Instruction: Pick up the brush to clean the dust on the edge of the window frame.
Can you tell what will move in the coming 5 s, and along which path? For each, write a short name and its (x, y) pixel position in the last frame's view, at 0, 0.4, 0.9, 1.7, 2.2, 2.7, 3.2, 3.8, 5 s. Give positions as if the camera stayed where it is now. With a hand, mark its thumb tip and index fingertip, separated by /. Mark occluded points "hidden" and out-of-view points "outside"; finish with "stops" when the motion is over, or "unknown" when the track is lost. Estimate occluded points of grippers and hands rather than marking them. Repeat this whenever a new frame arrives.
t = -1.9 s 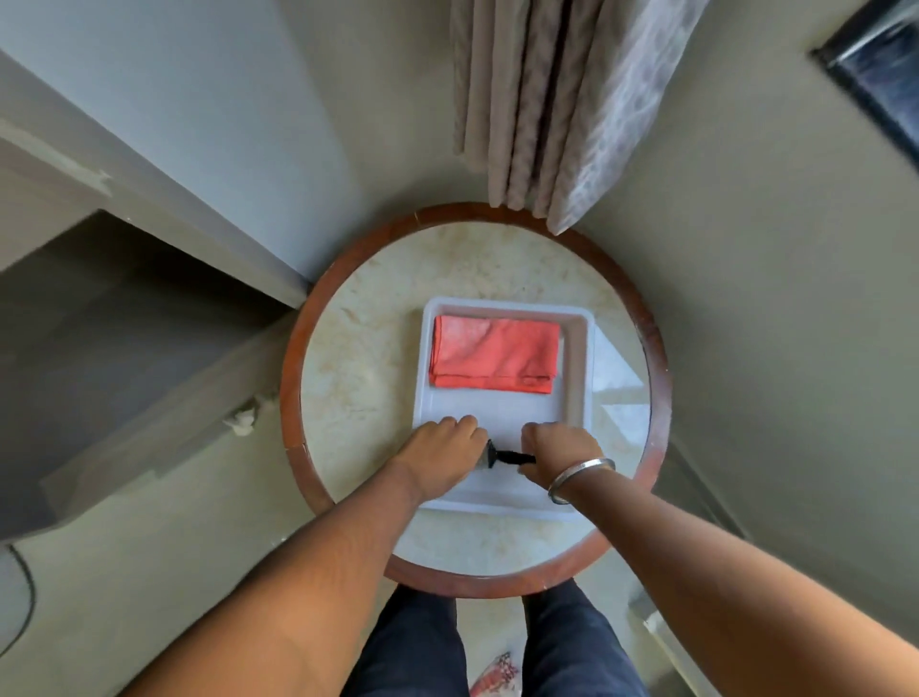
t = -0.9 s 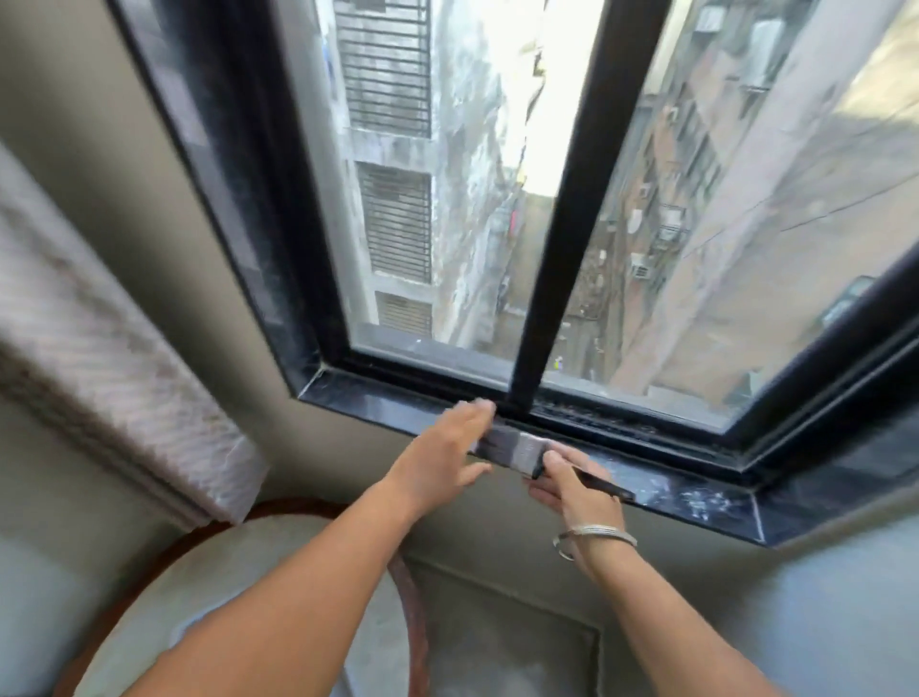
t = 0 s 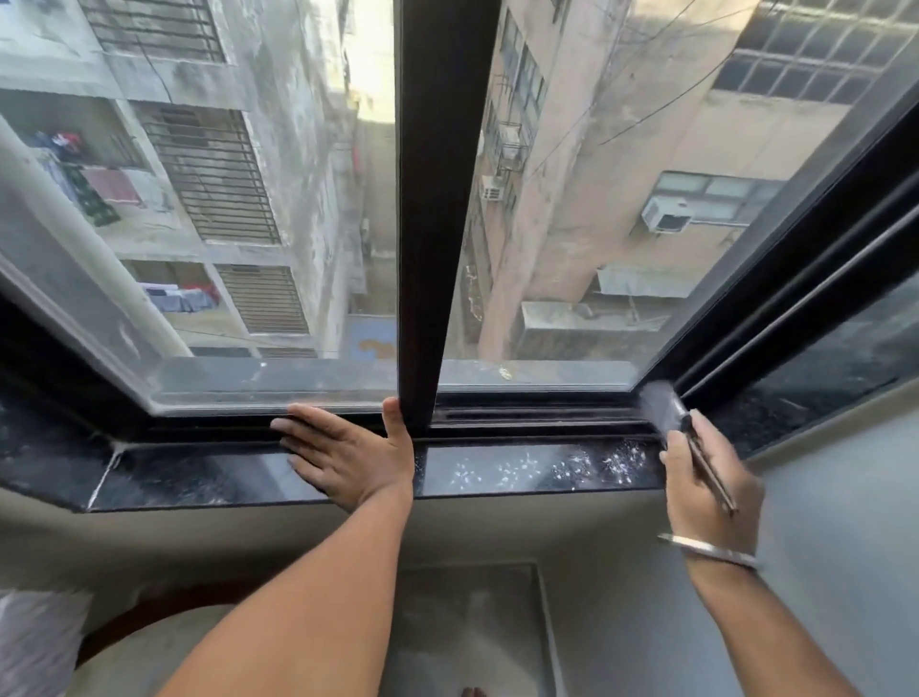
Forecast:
black-handled paintbrush: (689, 433) (595, 433) (589, 427) (479, 419) (566, 416) (573, 439) (536, 434) (669, 443) (621, 426)
right hand: (683, 437)/(697, 414) (596, 441)/(601, 410) (581, 435)/(568, 424) (475, 424)/(471, 416) (568, 427)/(564, 420) (571, 448)/(560, 428) (535, 443)/(529, 425) (671, 459)/(671, 429) (617, 431)/(614, 411)

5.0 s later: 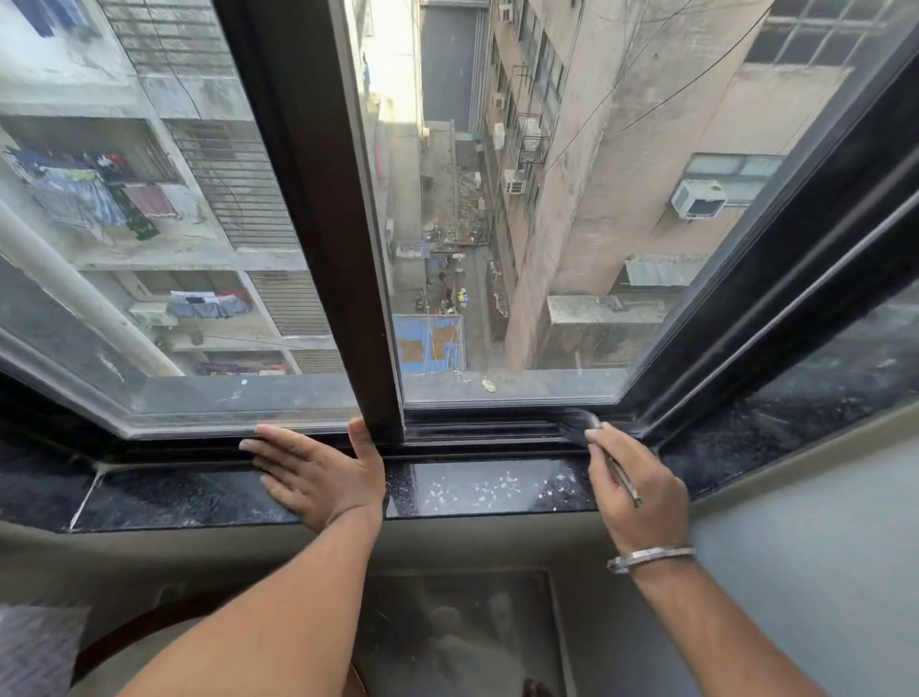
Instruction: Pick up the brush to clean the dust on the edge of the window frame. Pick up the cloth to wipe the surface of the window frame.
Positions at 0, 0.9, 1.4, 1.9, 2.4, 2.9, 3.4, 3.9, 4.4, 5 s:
black-handled paintbrush: (600, 444) (444, 467) (619, 444) (643, 458) (625, 473) (489, 487) (225, 488) (216, 486) stops
left hand: (347, 414)/(265, 435) (346, 416)/(262, 435) (346, 416)/(262, 435) (347, 416)/(263, 434) (344, 416)/(261, 435) (362, 480)/(287, 431) (192, 516)/(191, 475) (168, 561)/(153, 516) outside outside
right hand: (596, 450)/(593, 428) (461, 484)/(436, 465) (613, 452)/(602, 436) (654, 481)/(625, 450) (624, 495)/(599, 468) (538, 469)/(495, 471) (280, 487)/(280, 474) (277, 521)/(246, 482) outside outside

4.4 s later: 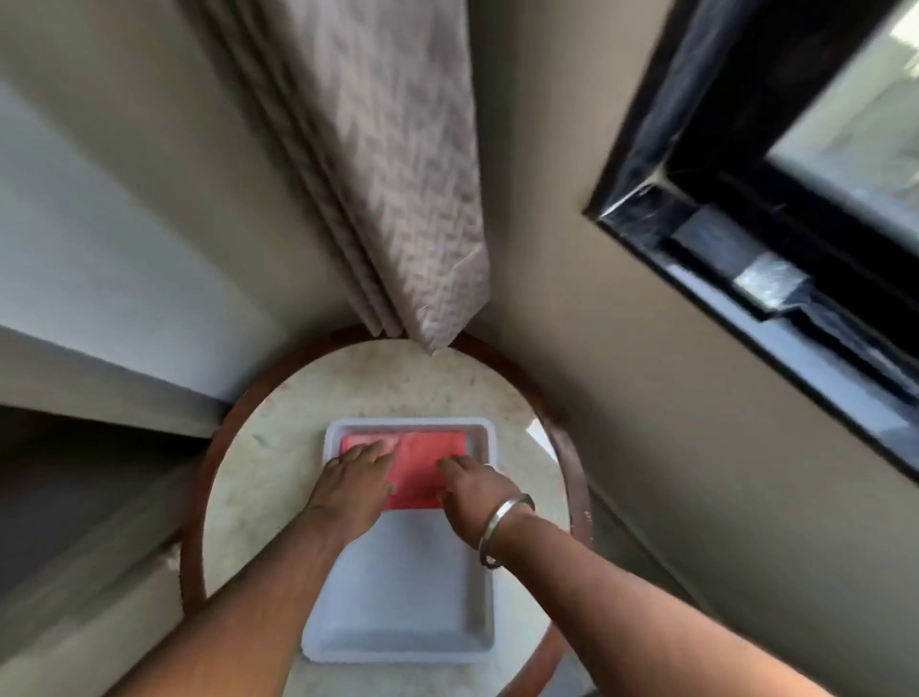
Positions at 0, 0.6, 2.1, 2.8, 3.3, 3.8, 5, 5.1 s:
red cloth: (414, 469) (414, 489) outside outside outside outside outside outside
left hand: (391, 475)/(394, 435) (385, 500)/(375, 483) outside (903, 242)/(787, 178) outside/(803, 176) outside/(810, 182) outside/(829, 195) outside/(832, 194)
right hand: (448, 490)/(443, 467) (448, 488)/(454, 474) outside outside outside outside outside outside

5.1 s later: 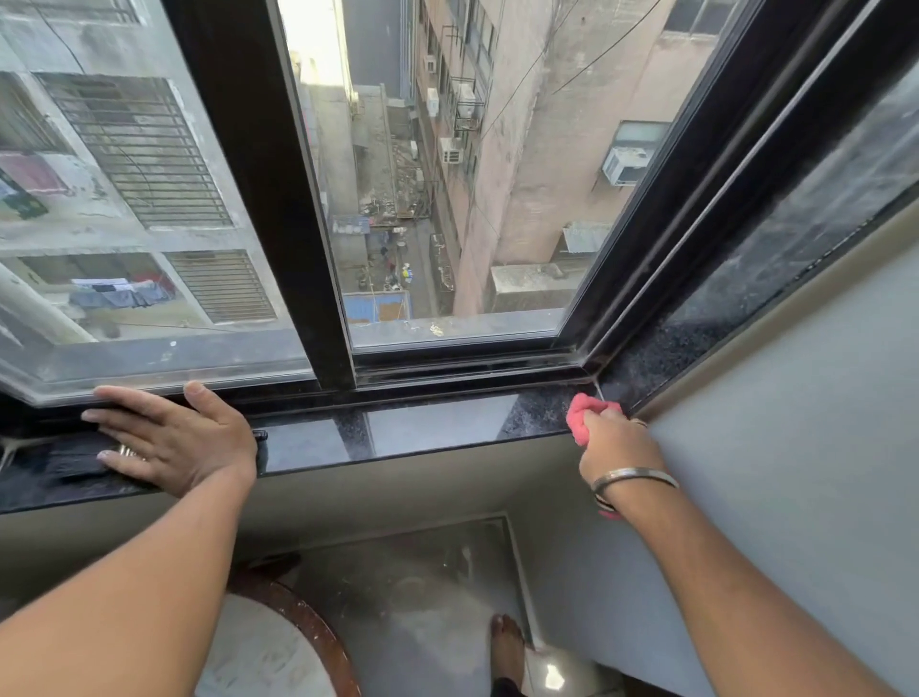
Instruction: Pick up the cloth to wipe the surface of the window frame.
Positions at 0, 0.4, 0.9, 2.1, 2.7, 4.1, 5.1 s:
black-handled paintbrush: (149, 453) (149, 453) (149, 453) (149, 453) (110, 495) (133, 444) (133, 444)
red cloth: (590, 421) (581, 402) (375, 477) (312, 446) (286, 438) (240, 556) outside
left hand: (184, 391)/(98, 403) (184, 393)/(97, 404) (180, 394)/(93, 407) (160, 388)/(30, 425) (108, 462)/(19, 441) (151, 655)/(153, 595) outside
right hand: (606, 453)/(586, 439) (574, 406)/(596, 383) (375, 460)/(356, 425) (297, 494)/(274, 447) (261, 485)/(239, 451) (194, 539)/(163, 525) outside/(143, 694)

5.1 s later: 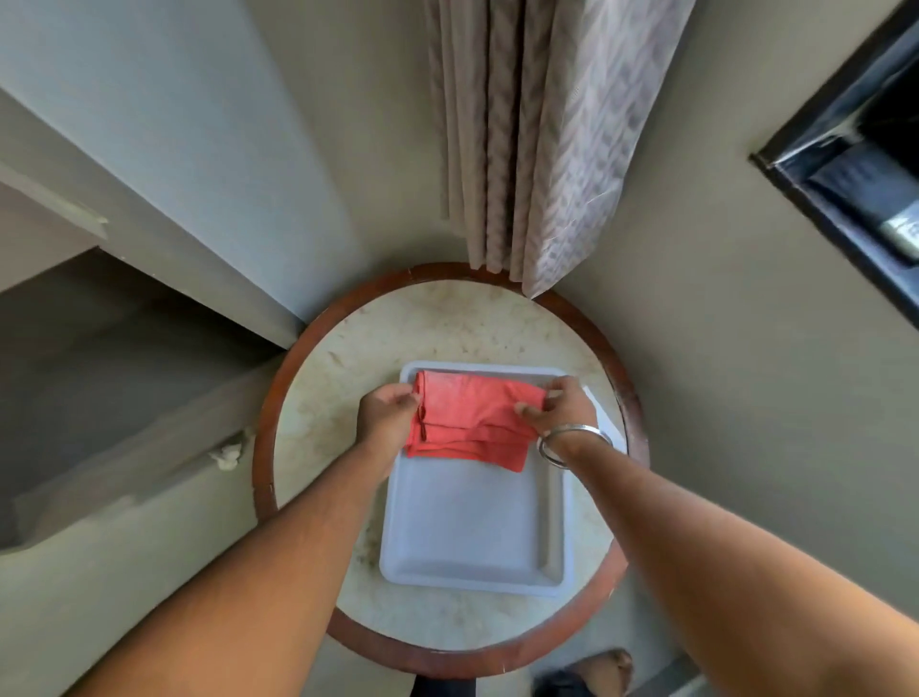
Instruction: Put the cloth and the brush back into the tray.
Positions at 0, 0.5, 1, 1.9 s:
black-handled paintbrush: (906, 233) (906, 233) (888, 268) (478, 513)
left hand: (415, 400)/(417, 393) (671, 294)/(680, 248) (857, 266)/outside (456, 533)/(462, 482)
right hand: (514, 407)/(541, 390) (847, 317)/(866, 280) outside (535, 546)/(524, 527)

